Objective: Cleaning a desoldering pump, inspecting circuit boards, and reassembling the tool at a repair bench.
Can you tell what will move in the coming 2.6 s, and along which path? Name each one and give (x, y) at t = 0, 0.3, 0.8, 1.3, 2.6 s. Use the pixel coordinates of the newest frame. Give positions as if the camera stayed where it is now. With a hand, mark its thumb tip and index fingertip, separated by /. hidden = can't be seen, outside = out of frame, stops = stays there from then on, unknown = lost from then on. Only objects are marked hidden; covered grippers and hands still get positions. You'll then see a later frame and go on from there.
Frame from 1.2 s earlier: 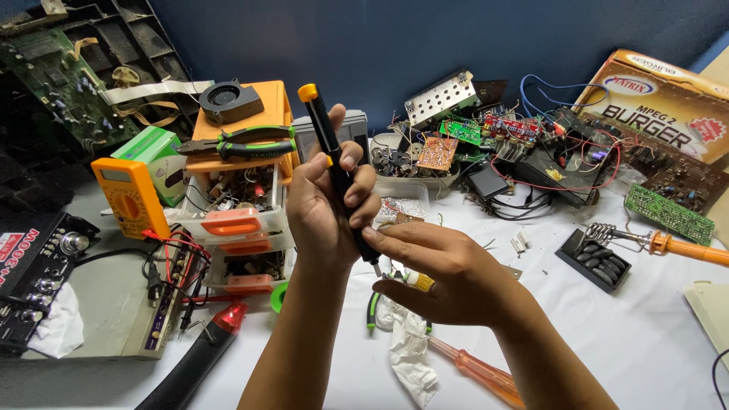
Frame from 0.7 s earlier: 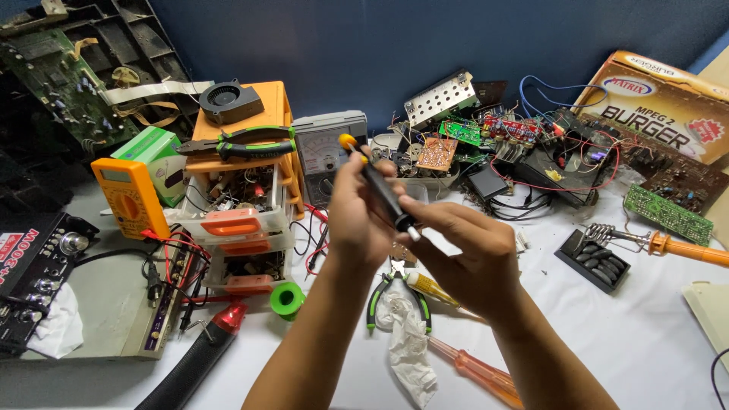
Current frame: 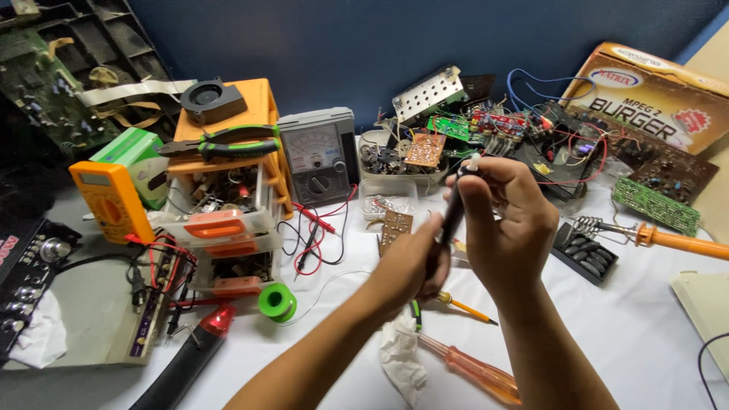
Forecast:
black desoldering pump with orange plunger: (451, 219) (448, 246) (424, 229) (423, 231) (304, 221)
left hand: (438, 213)/(438, 284) (419, 224)/(412, 167) (426, 237)/(423, 194) (431, 235)/(419, 195) (260, 161)/(242, 139)
right hand: (464, 176)/(468, 168) (461, 185)/(449, 184) (441, 214)/(417, 201) (446, 210)/(411, 201) (355, 300)/(326, 233)

